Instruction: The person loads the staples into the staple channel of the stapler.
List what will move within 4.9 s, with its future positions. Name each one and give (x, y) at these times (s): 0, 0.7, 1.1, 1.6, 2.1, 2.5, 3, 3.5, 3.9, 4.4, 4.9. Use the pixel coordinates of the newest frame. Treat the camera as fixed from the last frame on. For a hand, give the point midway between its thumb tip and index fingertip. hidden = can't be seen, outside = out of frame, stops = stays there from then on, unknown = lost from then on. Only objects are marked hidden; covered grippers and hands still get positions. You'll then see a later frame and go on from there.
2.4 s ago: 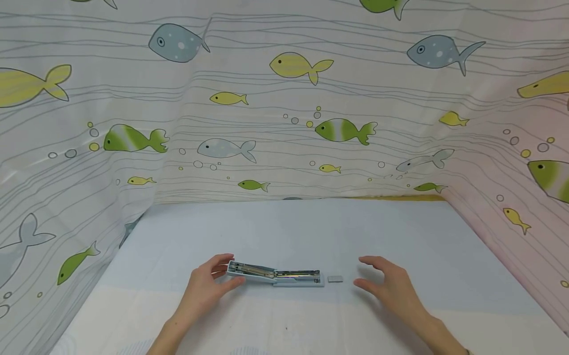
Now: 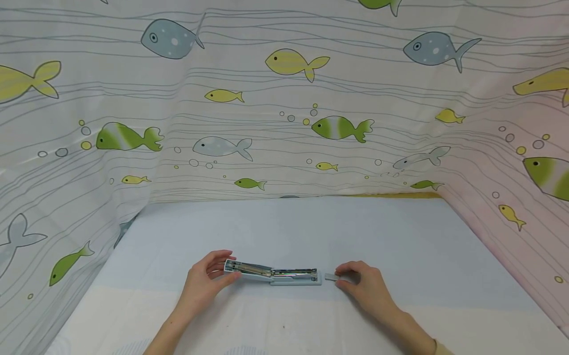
silver strip of staples: (332, 277) (332, 277) (331, 278) (331, 279) (331, 277) (330, 274) (330, 271) (328, 268) (326, 267) (324, 266) (320, 266)
right hand: (333, 280) (333, 280) (332, 280) (332, 280) (332, 278) (331, 277) (331, 274) (329, 271) (327, 269) (324, 269) (321, 268)

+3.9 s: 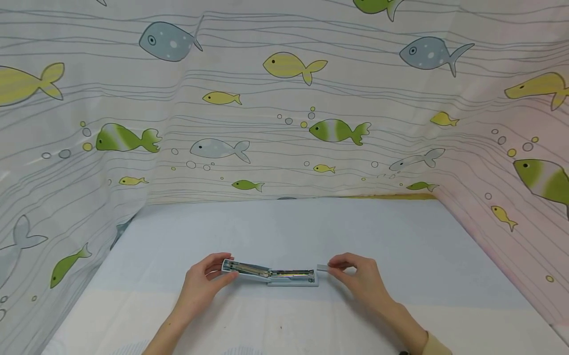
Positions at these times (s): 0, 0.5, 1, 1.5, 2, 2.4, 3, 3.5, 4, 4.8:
silver strip of staples: (324, 267) (321, 267) (318, 266) (314, 267) (309, 268) (305, 268) (298, 268) (293, 269) stops
right hand: (324, 270) (322, 270) (319, 269) (315, 269) (310, 271) (304, 270) (298, 270) (293, 271) stops

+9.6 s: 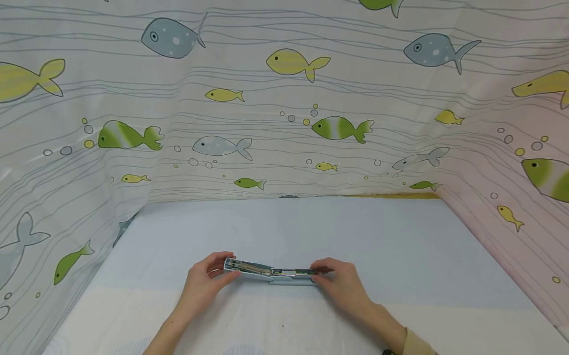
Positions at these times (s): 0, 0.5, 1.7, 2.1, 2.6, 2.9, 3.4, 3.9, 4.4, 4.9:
light blue stapler: (272, 274) (273, 274) (276, 273) (277, 272) (279, 272) (281, 272) (284, 272) (289, 271) stops
left hand: (231, 265) (230, 265) (244, 257) (253, 258) (260, 260) (263, 262) (268, 265) (268, 263) (278, 267) (279, 265)

